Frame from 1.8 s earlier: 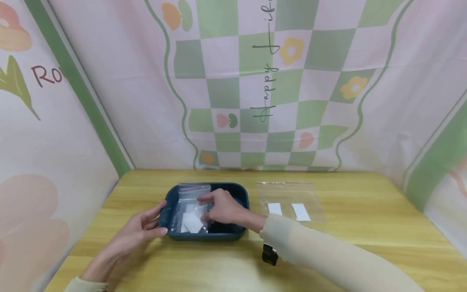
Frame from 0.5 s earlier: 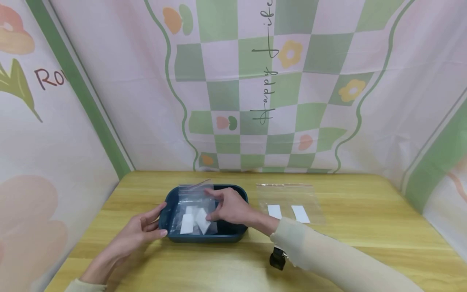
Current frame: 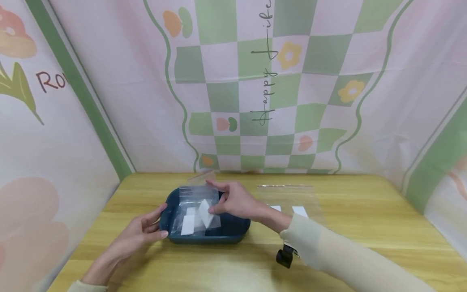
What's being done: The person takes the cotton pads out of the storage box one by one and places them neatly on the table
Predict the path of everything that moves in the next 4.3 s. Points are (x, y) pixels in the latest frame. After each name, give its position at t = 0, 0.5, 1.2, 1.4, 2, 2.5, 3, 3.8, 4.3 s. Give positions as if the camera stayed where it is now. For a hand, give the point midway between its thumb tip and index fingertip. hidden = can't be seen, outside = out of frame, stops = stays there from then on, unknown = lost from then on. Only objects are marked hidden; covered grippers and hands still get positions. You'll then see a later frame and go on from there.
clear zip bag with cotton pad: (205, 204) (214, 198) (255, 194) (274, 192) (316, 198) (329, 202) (335, 204) stops
right hand: (217, 196) (227, 189) (269, 185) (290, 184) (329, 189) (343, 193) (348, 197) (350, 200) (351, 200)

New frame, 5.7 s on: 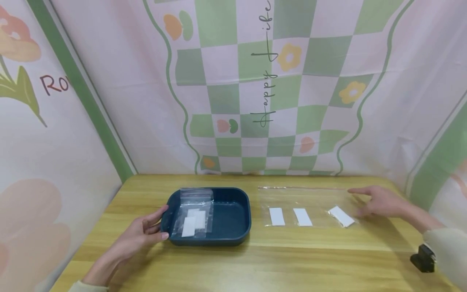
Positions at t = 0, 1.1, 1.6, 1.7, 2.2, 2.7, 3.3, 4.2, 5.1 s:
right hand: (360, 201) (344, 236) (316, 243) (306, 241) (249, 217) (224, 209) (220, 214) (205, 210) (206, 212)

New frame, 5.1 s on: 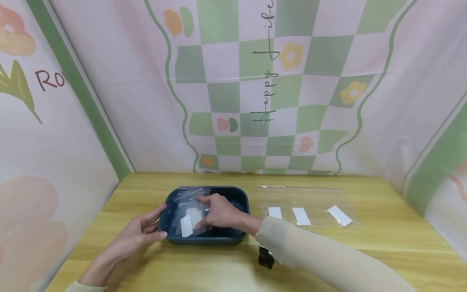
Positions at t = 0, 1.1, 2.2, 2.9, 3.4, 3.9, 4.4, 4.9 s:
clear zip bag with cotton pad: (190, 215) (196, 210) (239, 210) (265, 233) (279, 252) (280, 261) stops
right hand: (205, 212) (216, 203) (254, 200) (285, 224) (298, 242) (298, 252) (301, 253) (303, 251)

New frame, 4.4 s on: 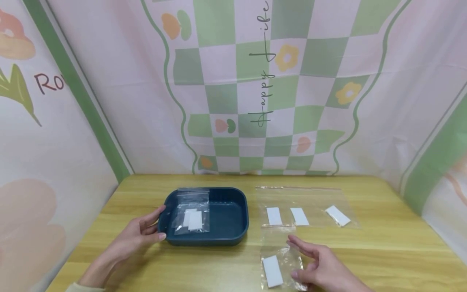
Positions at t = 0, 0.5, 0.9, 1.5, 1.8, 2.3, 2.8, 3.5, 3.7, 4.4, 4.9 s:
right hand: (299, 253) (301, 251) (302, 252) (305, 256) (301, 260) (295, 261) (300, 267) (297, 253) (294, 245) (227, 211) (213, 211)

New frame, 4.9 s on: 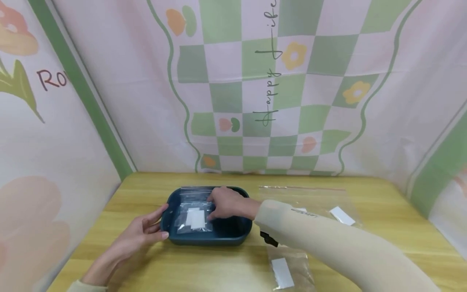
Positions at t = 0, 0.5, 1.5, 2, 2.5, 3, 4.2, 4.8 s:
clear zip bag with cotton pad: (196, 212) (197, 212) (196, 215) (199, 214) (196, 217) (193, 218) (202, 211) (223, 205)
right hand: (216, 210) (224, 220) (216, 218) (219, 210) (214, 212) (210, 215) (215, 203) (239, 195)

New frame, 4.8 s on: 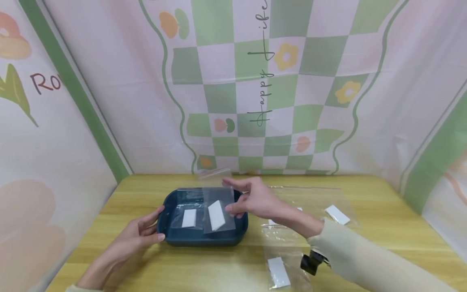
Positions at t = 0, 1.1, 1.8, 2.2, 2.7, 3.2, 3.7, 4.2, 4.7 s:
clear zip bag with cotton pad: (217, 204) (297, 238) (315, 255) (319, 256) (320, 257) (312, 262) stops
right hand: (234, 195) (316, 225) (335, 247) (339, 250) (338, 251) (322, 224) (242, 206) (216, 208) (210, 216)

